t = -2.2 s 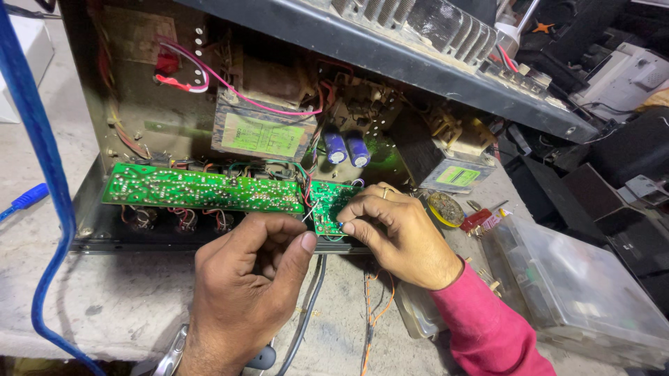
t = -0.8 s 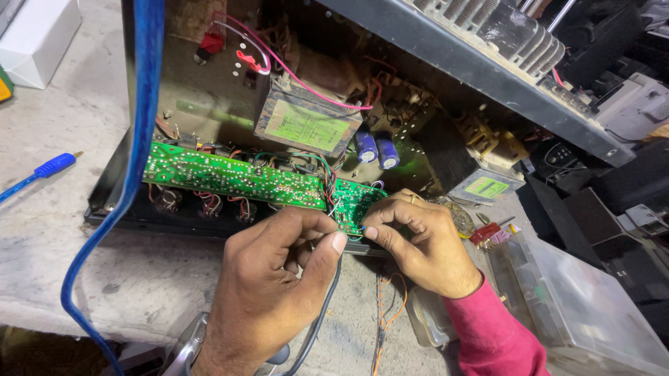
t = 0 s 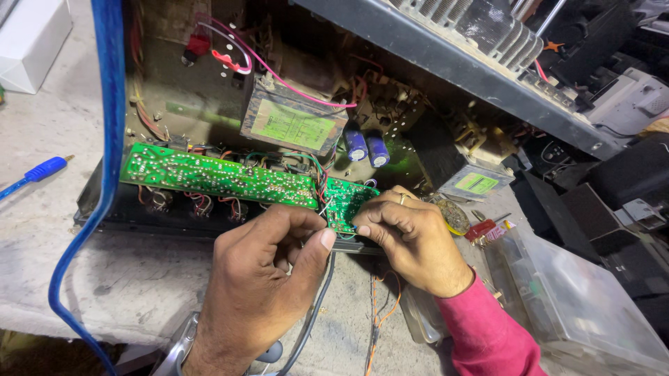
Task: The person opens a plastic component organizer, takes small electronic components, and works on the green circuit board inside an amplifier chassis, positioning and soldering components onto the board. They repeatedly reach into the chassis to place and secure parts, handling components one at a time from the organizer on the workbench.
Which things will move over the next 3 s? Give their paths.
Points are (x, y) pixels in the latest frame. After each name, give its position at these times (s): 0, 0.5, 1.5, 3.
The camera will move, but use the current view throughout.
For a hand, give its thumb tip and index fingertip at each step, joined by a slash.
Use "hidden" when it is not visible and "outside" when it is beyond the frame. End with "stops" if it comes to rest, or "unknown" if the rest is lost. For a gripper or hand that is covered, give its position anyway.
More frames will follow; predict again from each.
left hand: (329, 237)/(319, 228) (329, 234)/(318, 227) (345, 276)/(370, 162) (354, 286)/(363, 161)

